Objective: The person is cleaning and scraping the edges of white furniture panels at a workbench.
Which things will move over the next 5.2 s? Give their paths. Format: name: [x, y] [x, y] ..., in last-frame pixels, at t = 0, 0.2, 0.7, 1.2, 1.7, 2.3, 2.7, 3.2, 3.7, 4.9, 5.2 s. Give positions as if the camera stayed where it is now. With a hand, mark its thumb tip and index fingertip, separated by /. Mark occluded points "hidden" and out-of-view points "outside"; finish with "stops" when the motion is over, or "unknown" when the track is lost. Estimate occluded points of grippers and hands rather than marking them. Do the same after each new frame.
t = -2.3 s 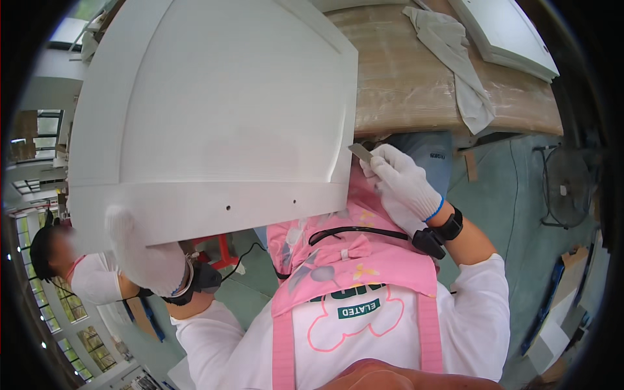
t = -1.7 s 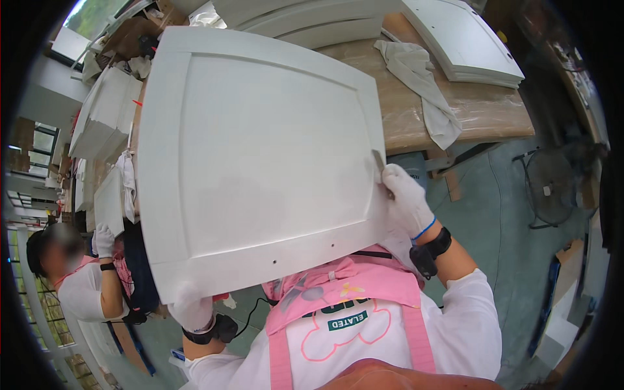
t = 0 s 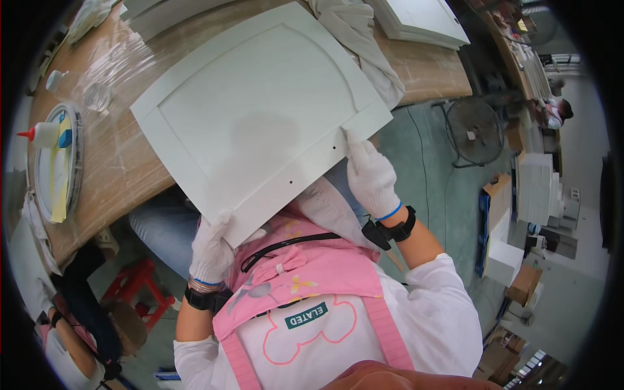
white cabinet door panel: [261, 117] [262, 116] [258, 118] [242, 123] [242, 119] [238, 124] [189, 113] [75, 157] [176, 214] [147, 126] [158, 118]
metal scraper blade: [345, 135] [354, 126] [316, 148] [258, 182] [354, 97] [355, 100] [325, 134] [416, 21] [316, 5] [308, 59] [262, 85]
left hand: [224, 213]/[227, 191] [224, 213]/[226, 190] [216, 208]/[227, 191] [180, 219]/[225, 197] [234, 228]/[241, 204] [203, 241]/[209, 209] [221, 209]/[211, 187] unknown
right hand: [346, 162]/[339, 136] [353, 148]/[359, 117] [323, 173]/[316, 138] [279, 206]/[260, 175] [359, 109]/[351, 112] [359, 107]/[357, 109] [335, 143]/[334, 140] [424, 47]/[401, 29] [341, 7]/[317, 11] [324, 67]/[320, 72] [274, 92]/[276, 86]

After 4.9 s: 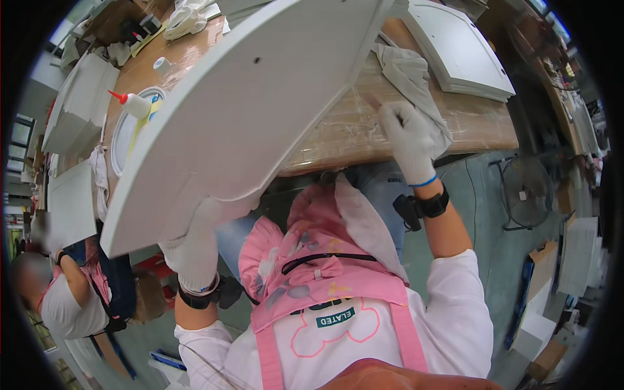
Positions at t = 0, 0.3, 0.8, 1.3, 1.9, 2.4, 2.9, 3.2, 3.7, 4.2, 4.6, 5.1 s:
white cabinet door panel: [249, 122] [256, 119] [235, 117] [227, 113] [222, 113] [228, 110] [229, 107] [224, 105] [221, 104] [221, 109] [214, 113] [236, 90]
metal scraper blade: [371, 101] [334, 117] [324, 106] [314, 114] [311, 116] [318, 109] [321, 104] [316, 108] [307, 114] [307, 121] [294, 134] [298, 141]
left hand: [204, 211]/[192, 189] [221, 195]/[202, 177] [201, 193]/[190, 176] [196, 190]/[177, 170] [198, 187]/[184, 169] [199, 193]/[189, 175] [200, 186]/[191, 171] [199, 182]/[187, 165] [197, 181]/[187, 166] [204, 183]/[195, 172] [210, 182]/[204, 169] [231, 163]/[214, 142]
right hand: [383, 109]/[380, 113] [343, 125]/[345, 120] [339, 122]/[331, 107] [332, 129]/[319, 114] [331, 129]/[317, 115] [333, 130]/[321, 115] [330, 122]/[321, 106] [330, 124]/[319, 108] [325, 134]/[311, 116] [320, 140]/[307, 121] [310, 151]/[298, 130] [309, 157]/[299, 139]

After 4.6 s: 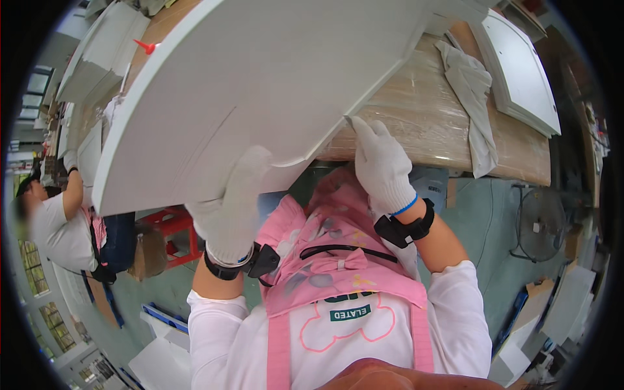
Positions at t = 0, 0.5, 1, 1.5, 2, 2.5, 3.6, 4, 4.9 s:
white cabinet door panel: [273, 83] [316, 65] [294, 76] [301, 80] [289, 88] [287, 86] [281, 85] [284, 82] [341, 140]
metal scraper blade: [349, 121] [350, 128] [333, 144] [347, 130] [335, 146] [335, 143] [335, 143] [362, 149] [419, 164]
left hand: [255, 165]/[249, 148] [288, 152]/[269, 121] [280, 152]/[278, 132] [280, 152]/[272, 133] [277, 153]/[266, 132] [279, 152]/[271, 134] [270, 146]/[256, 128] [267, 144]/[255, 125] [240, 153]/[250, 141]
right hand: [363, 144]/[354, 118] [358, 149]/[352, 127] [347, 162]/[338, 141] [359, 152]/[352, 132] [349, 164]/[337, 144] [350, 168]/[339, 145] [351, 168]/[343, 148] [348, 176]/[340, 157] [434, 172]/[430, 164]

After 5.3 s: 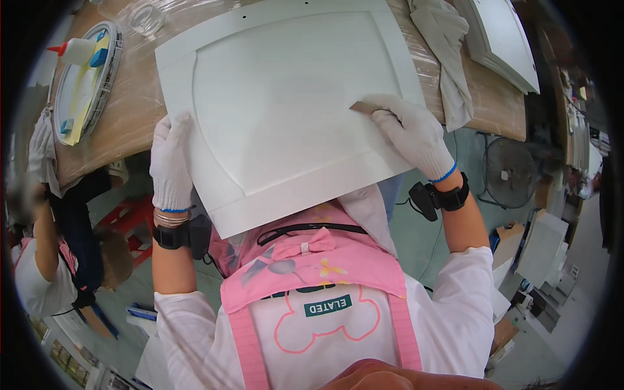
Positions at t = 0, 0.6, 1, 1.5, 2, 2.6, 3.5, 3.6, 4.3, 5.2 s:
metal scraper blade: [363, 107] [369, 142] [363, 147] [362, 148] [331, 158] [346, 153] [281, 170] [287, 168] [278, 171] [273, 173]
left hand: [179, 116]/[185, 107] [235, 213]/[239, 203] [228, 201]/[232, 190] [227, 201]/[234, 192] [228, 200]/[233, 191] [229, 200]/[234, 192] [237, 196]/[243, 191] stops
right hand: [379, 114]/[373, 103] [389, 144]/[371, 130] [383, 149]/[365, 142] [390, 151]/[361, 142] [359, 157]/[338, 151] [366, 157]/[342, 147] [292, 167]/[297, 168] [294, 164]/[300, 168] [287, 170]/[283, 167] [301, 181]/[277, 167]

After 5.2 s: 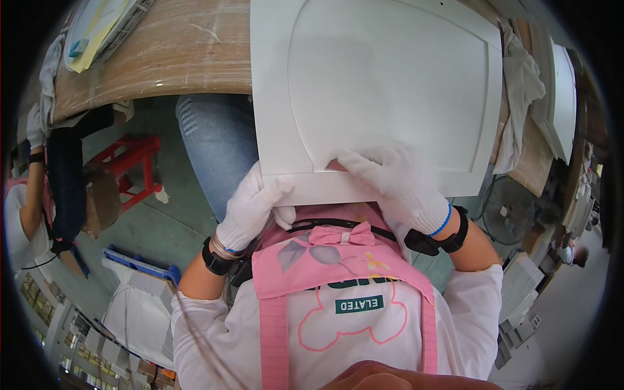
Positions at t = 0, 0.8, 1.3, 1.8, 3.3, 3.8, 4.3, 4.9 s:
white cabinet door panel: [383, 96] [382, 88] [378, 89] [376, 83] [383, 88] stops
metal scraper blade: [334, 165] [346, 156] [425, 116] [427, 169] [309, 157] [304, 162] [302, 159] [300, 164]
left hand: [286, 177]/[291, 172] [281, 175]/[288, 166] [273, 179]/[280, 166] [264, 174]/[275, 168] [274, 161]/[284, 164] [271, 156]/[282, 161] stops
right hand: [363, 183]/[341, 160] [372, 161]/[358, 141] [434, 137]/[437, 128] [446, 172]/[443, 163] [351, 175]/[319, 152] [350, 180]/[317, 155] [345, 171]/[313, 145] [345, 177]/[313, 155]

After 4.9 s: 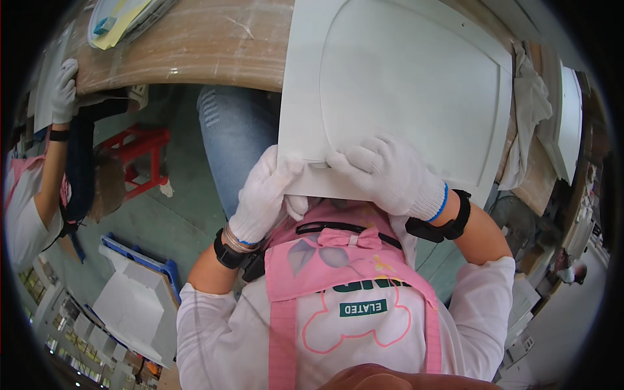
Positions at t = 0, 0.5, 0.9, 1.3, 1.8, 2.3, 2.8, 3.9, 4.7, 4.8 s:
white cabinet door panel: [403, 97] [405, 97] [406, 89] [406, 86] [403, 84] [398, 87] [401, 74] [410, 78] stops
metal scraper blade: [318, 165] [317, 153] [305, 144] [306, 121] [309, 41] [445, 9] [463, 3] hidden hidden hidden
white cloth rag: [527, 107] [527, 107] [527, 107] [527, 107] [527, 107] [527, 107] [527, 107] [509, 156] [478, 83] [478, 83]
clear plastic bottle: hidden hidden hidden hidden outside outside outside outside [224, 142] [220, 135]
left hand: [295, 153]/[305, 160] [297, 155]/[307, 159] [299, 157]/[308, 162] [301, 161]/[308, 163] [300, 172]/[307, 164] [308, 197]/[317, 185] [283, 162]/[289, 148] unknown
right hand: [360, 182]/[331, 158] [351, 161]/[327, 141] [342, 149]/[323, 131] [341, 135]/[314, 117] [342, 51]/[320, 35] [452, 17]/[441, 15] [476, 5]/outside [535, 154]/[531, 122] [477, 84]/[479, 64] [476, 84]/[478, 63]

